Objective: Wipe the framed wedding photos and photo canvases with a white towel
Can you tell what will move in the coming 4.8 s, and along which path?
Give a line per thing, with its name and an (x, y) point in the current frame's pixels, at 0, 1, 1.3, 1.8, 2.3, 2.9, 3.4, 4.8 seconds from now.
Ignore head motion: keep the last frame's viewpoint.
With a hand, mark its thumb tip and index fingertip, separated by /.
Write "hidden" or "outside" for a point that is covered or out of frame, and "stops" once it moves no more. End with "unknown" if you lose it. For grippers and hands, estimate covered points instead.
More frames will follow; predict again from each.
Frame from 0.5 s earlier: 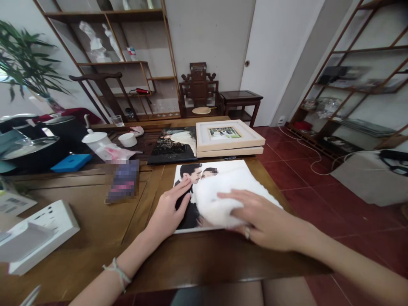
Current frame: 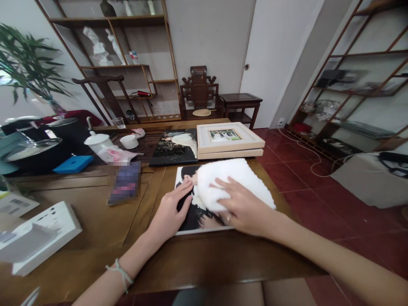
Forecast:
white towel: (229, 182) (232, 204) (230, 211) (217, 176) (236, 183) (208, 166) (249, 185) (230, 171)
white wedding photo canvas with yellow stand: (212, 208) (197, 194) (207, 184) (208, 209) (212, 205) (218, 200) stops
left hand: (193, 196)/(197, 185) (193, 197)/(197, 184) (193, 197)/(197, 185) (185, 192)/(186, 174) (192, 196)/(197, 187) stops
right hand: (221, 213)/(213, 209) (222, 244)/(216, 236) (227, 249)/(218, 243) (211, 203)/(202, 200) (235, 205)/(229, 207) (196, 176)/(200, 183) (247, 211)/(239, 211) (219, 191)/(216, 186)

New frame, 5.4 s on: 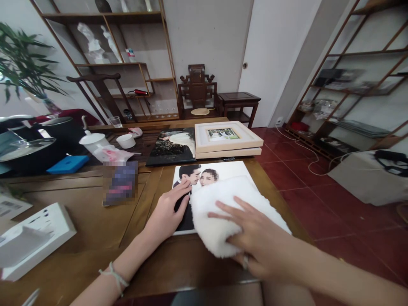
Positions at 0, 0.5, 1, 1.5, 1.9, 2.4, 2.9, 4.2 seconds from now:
white towel: (231, 212) (224, 178) (231, 186) (228, 226) (245, 177) (204, 165) (206, 196) (269, 212)
white wedding photo canvas with yellow stand: (207, 182) (209, 208) (209, 207) (206, 184) (215, 199) (213, 201) (248, 195) (214, 184)
left hand: (190, 197)/(196, 188) (190, 197)/(196, 189) (190, 197)/(194, 187) (183, 193)/(188, 179) (193, 199)/(195, 188) (188, 195)/(192, 185) (156, 183)/(161, 176) (169, 182)/(176, 177)
right hand: (232, 252)/(215, 246) (219, 205)/(208, 203) (225, 211)/(213, 207) (231, 275)/(208, 262) (234, 191)/(232, 194) (192, 179)/(190, 181) (189, 247)/(190, 234) (291, 158)/(264, 160)

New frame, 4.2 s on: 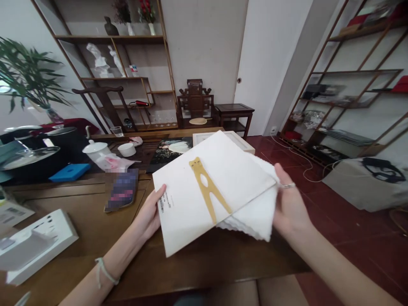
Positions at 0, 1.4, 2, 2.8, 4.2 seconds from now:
white towel: (256, 212) (242, 191) (237, 184) (231, 177) (252, 236)
white wedding photo canvas with yellow stand: (209, 189) (205, 206) (205, 204) (205, 205) (203, 202)
left hand: (169, 187)/(175, 183) (182, 197)/(171, 191) (184, 202)/(185, 189) (179, 199)/(183, 187) (180, 199)/(183, 188)
right hand: (272, 165)/(252, 167) (243, 216)/(231, 216) (240, 206)/(228, 204) (228, 195)/(218, 192) (237, 266)/(236, 266)

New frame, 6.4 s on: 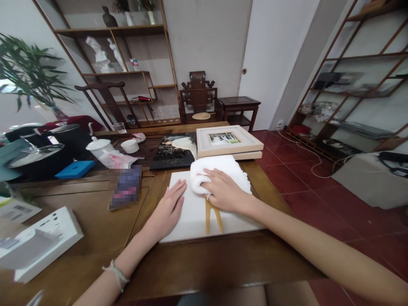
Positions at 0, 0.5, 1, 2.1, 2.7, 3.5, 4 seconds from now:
white towel: (218, 174) (223, 232) (209, 186) (201, 170) (241, 173) (246, 179) (262, 212)
white wedding photo canvas with yellow stand: (210, 207) (210, 185) (199, 221) (212, 205) stops
left hand: (185, 197)/(190, 184) (184, 197)/(189, 185) (178, 191)/(183, 177) (185, 196)/(191, 190) stops
right hand: (210, 194)/(199, 190) (206, 289)/(207, 277) (198, 217)/(191, 212) (189, 182)/(187, 183) (237, 193)/(228, 192) (246, 199)/(234, 197) (269, 247)/(251, 250)

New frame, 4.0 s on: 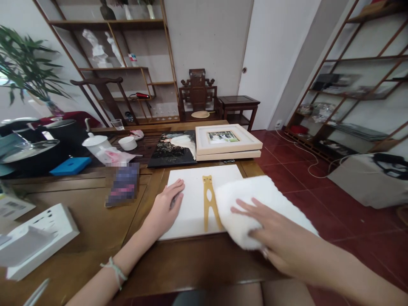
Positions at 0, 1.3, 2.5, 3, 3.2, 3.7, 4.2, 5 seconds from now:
white towel: (260, 210) (246, 198) (233, 175) (247, 221) (243, 203) (224, 180) (227, 203) (224, 224)
white wedding photo canvas with yellow stand: (210, 200) (209, 200) (210, 200) (200, 198) (202, 199) (205, 206) (187, 200) (206, 180)
right hand: (266, 244)/(248, 247) (248, 225)/(231, 222) (218, 190)/(210, 186) (236, 264)/(229, 257) (236, 233)/(222, 229) (211, 203)/(204, 198) (222, 237)/(208, 232) (213, 276)/(210, 264)

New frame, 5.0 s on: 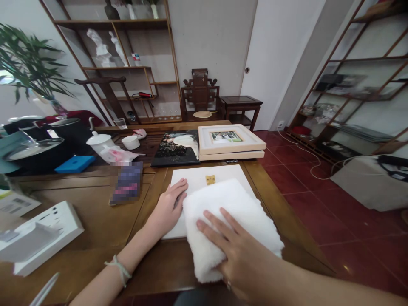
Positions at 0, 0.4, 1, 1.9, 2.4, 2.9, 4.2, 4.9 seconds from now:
white towel: (228, 224) (221, 183) (225, 227) (221, 220) (255, 188) (262, 209) (247, 183) (229, 171)
white wedding photo canvas with yellow stand: (209, 179) (206, 211) (210, 179) (203, 177) (213, 199) stops
right hand: (217, 275)/(214, 264) (209, 206)/(201, 200) (215, 278)/(212, 267) (219, 271)/(210, 258) (254, 213)/(245, 214) (258, 243)/(246, 246) (236, 193)/(235, 199) (217, 180)/(215, 183)

